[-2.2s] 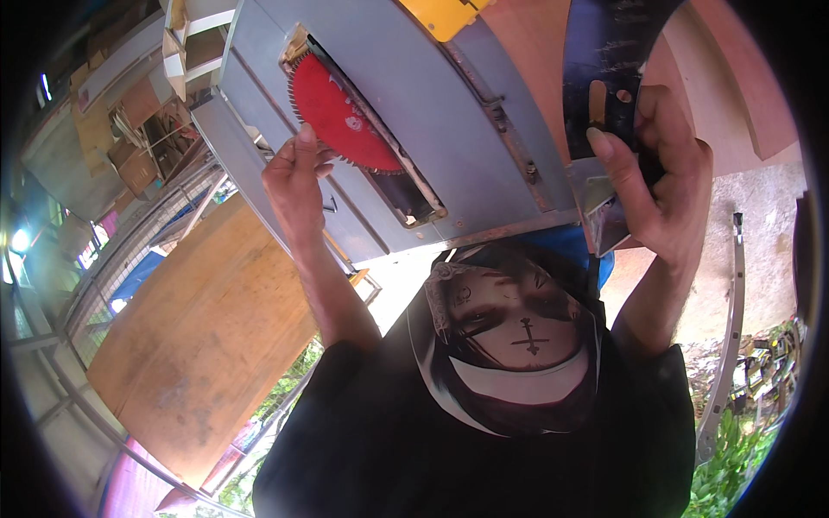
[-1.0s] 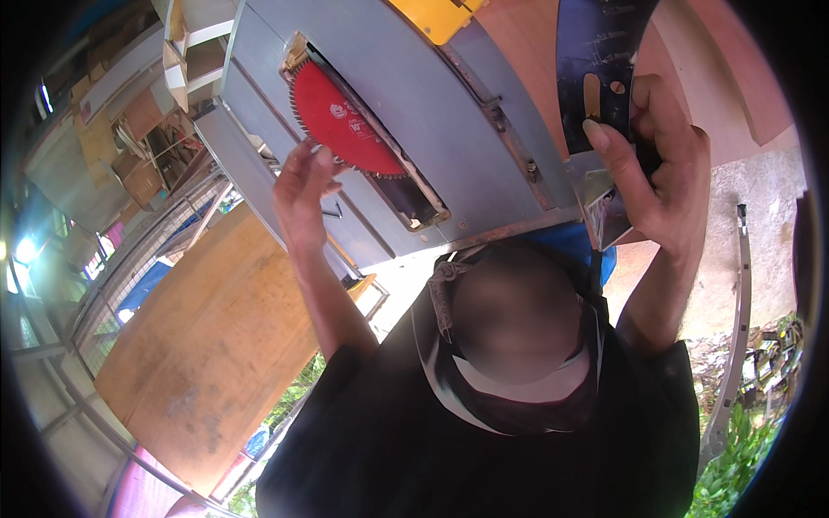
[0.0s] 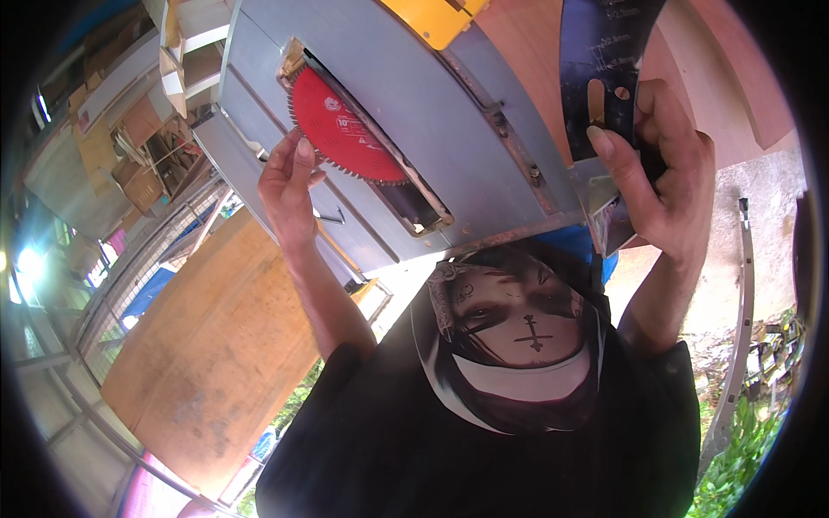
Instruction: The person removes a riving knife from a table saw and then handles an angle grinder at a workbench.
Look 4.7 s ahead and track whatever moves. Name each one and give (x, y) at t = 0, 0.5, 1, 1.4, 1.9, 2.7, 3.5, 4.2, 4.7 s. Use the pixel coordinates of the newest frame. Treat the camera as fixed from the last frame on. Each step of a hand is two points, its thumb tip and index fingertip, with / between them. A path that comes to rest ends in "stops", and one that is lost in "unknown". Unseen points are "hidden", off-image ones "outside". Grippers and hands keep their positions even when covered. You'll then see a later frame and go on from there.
dark curved riving knife with metal bracket: (601, 60) (601, 60) (602, 60) (604, 60) (603, 60) (610, 57) (617, 49) stops
left hand: (305, 140)/(302, 132) (300, 137)/(301, 129) (295, 131)/(301, 126) (289, 126)/(302, 121) (286, 123)/(304, 122) (282, 104)/(302, 104) (324, 149)/(333, 154) (307, 127)/(316, 132) (306, 126)/(317, 129)
right hand: (602, 134)/(631, 121) (602, 135)/(631, 122) (601, 135)/(630, 119) (602, 135)/(628, 118) (600, 135)/(631, 121) (610, 128)/(626, 119) (616, 114)/(625, 103) stops

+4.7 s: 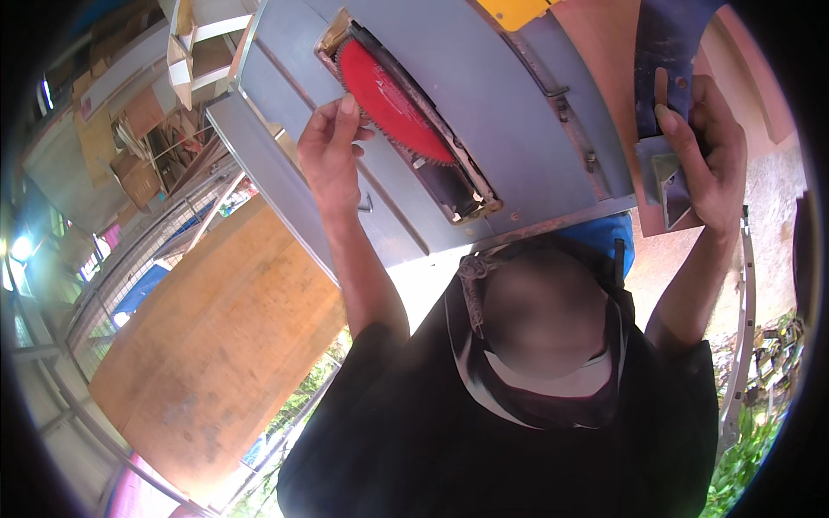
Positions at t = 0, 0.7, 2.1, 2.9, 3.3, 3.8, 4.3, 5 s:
dark curved riving knife with metal bracket: (666, 54) (652, 61) stops
red circular saw blade: (390, 106) (379, 107) (372, 111) (373, 110) (375, 110) (374, 111) (373, 110) (369, 116)
left hand: (349, 96)/(355, 106) (337, 112)/(349, 117) (334, 120)/(347, 109) (333, 118)/(347, 109) (332, 116)/(347, 107) (318, 98)/(334, 90) (313, 71)/(329, 66) (304, 76)/(325, 70)
right hand: (664, 111)/(668, 103) (660, 116)/(662, 93) (659, 131)/(672, 108) stops

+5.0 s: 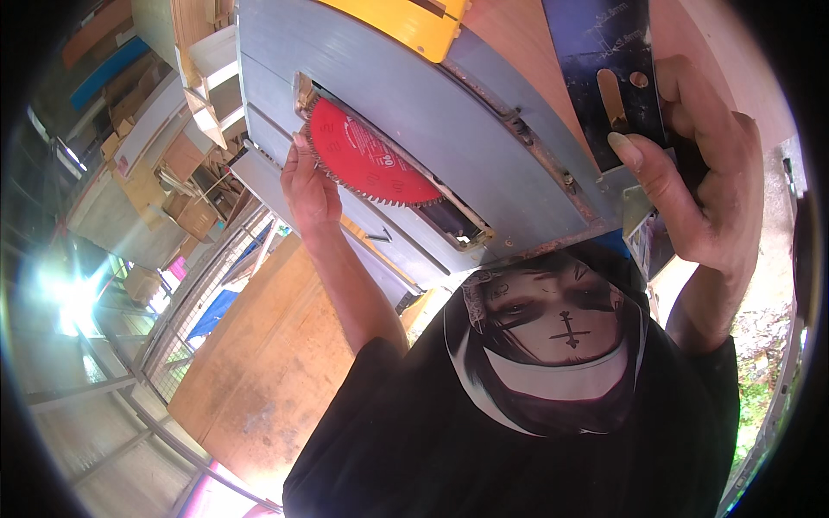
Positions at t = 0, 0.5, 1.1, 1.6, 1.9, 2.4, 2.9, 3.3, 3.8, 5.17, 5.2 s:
dark curved riving knife with metal bracket: (604, 47) (602, 48) (597, 47) (614, 43) (624, 32) (637, 20) (622, 37) (613, 46) (611, 44) (615, 5) (614, 4)
left hand: (294, 139)/(313, 124) (295, 125)/(312, 114) (290, 131)/(319, 122) (317, 147)/(337, 151) (324, 140)/(342, 157) (327, 139)/(347, 169) (325, 138)/(342, 173) (324, 138)/(341, 172) (323, 138)/(344, 168) (325, 142)/(344, 159) (325, 142)/(345, 159)
right hand: (634, 141)/(647, 108) (635, 142)/(644, 108) (632, 137)/(638, 101) (638, 128)/(637, 93) (648, 114)/(639, 77) (664, 110)/(652, 59) (645, 113)/(634, 66) (634, 116)/(628, 69) (635, 120)/(630, 77) (640, 112)/(641, 65) (640, 112)/(641, 65)

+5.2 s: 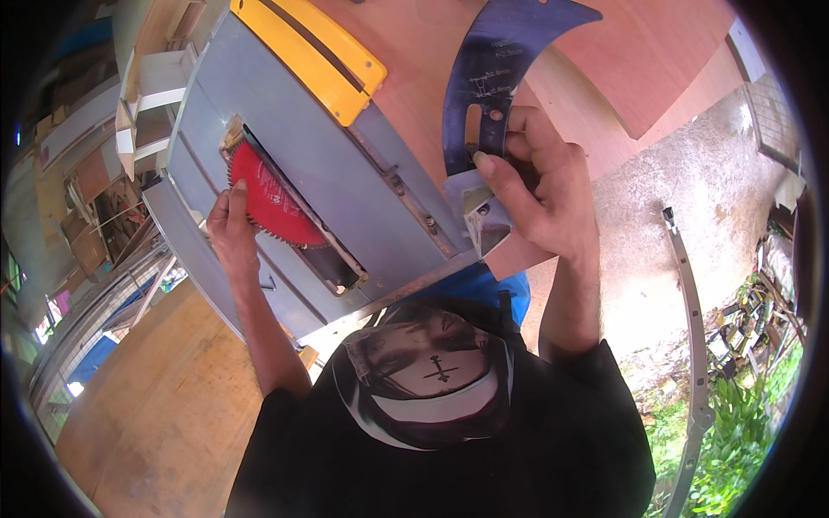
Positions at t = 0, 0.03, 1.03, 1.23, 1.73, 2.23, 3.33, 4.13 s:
dark curved riving knife with metal bracket: (483, 88) (482, 88) (482, 89) (481, 89) (485, 104) (480, 124) stops
left hand: (239, 181)/(250, 201) (239, 181)/(251, 201) (239, 181)/(253, 202) (239, 181)/(252, 203) (239, 179)/(249, 200) (237, 175)/(247, 197) (231, 154)/(241, 162) (231, 150)/(242, 145)

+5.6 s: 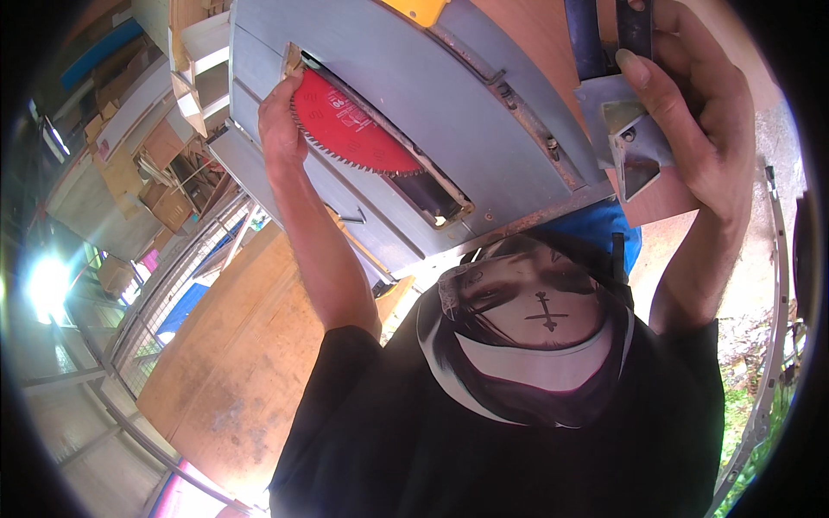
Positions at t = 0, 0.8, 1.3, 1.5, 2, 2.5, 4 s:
dark curved riving knife with metal bracket: (607, 22) (607, 21) (606, 21) (605, 17) outside outside (338, 354)
red circular saw blade: (348, 127) (348, 126) (348, 127) (348, 126) (349, 125) (351, 107) (351, 107)
left hand: (294, 72)/(304, 69) (292, 72)/(306, 69) (291, 75)/(305, 69) (291, 85)/(309, 80) (339, 133)/(357, 172) (400, 210)/(403, 196) (332, 359)/(334, 354)
right hand: (638, 74)/(626, 31) (640, 74)/(624, 29) (641, 69)/(624, 24) (638, 65)/(621, 19) (639, 58)/(623, 15) (613, 46)/(605, 35) (356, 360)/(355, 353)

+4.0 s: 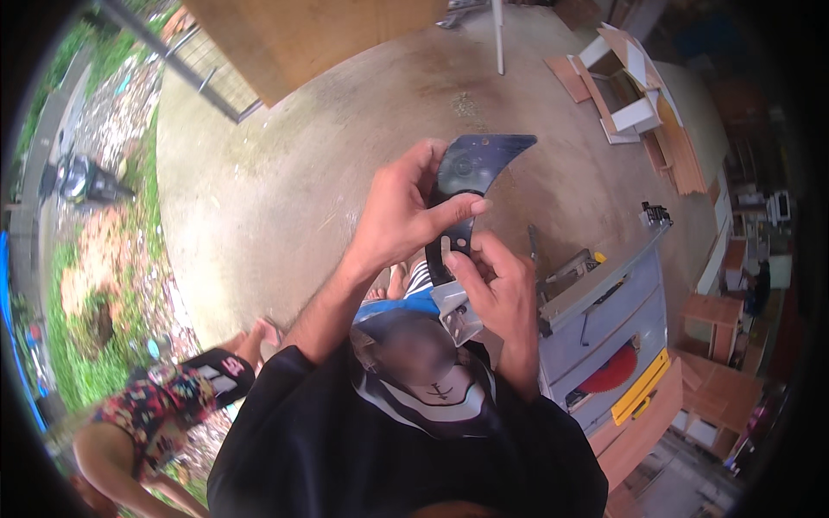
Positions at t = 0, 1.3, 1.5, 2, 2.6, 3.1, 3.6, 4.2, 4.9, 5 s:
dark curved riving knife with metal bracket: (460, 189) (664, 75) (689, 109) (734, 156) (757, 180) (763, 208) (769, 233) (774, 249) (769, 272) (768, 274)
left hand: (478, 189)/(463, 173) (675, 73)/(677, 80) (696, 106)/(700, 111) (741, 155)/(744, 161) (764, 183)/(763, 187) (771, 210)/(769, 215) (774, 232)/(775, 233) (773, 243)/(772, 245) (773, 271)/(771, 271) (771, 272)/(769, 272)
right hand: (454, 257)/(461, 252) (654, 77)/(653, 82) (676, 107)/(676, 109) (723, 151)/(724, 152) (749, 173)/(748, 174) (756, 202)/(755, 203) (762, 230)/(762, 230) (771, 244)/(771, 240) (766, 276)/(766, 269) (767, 275)/(765, 269)

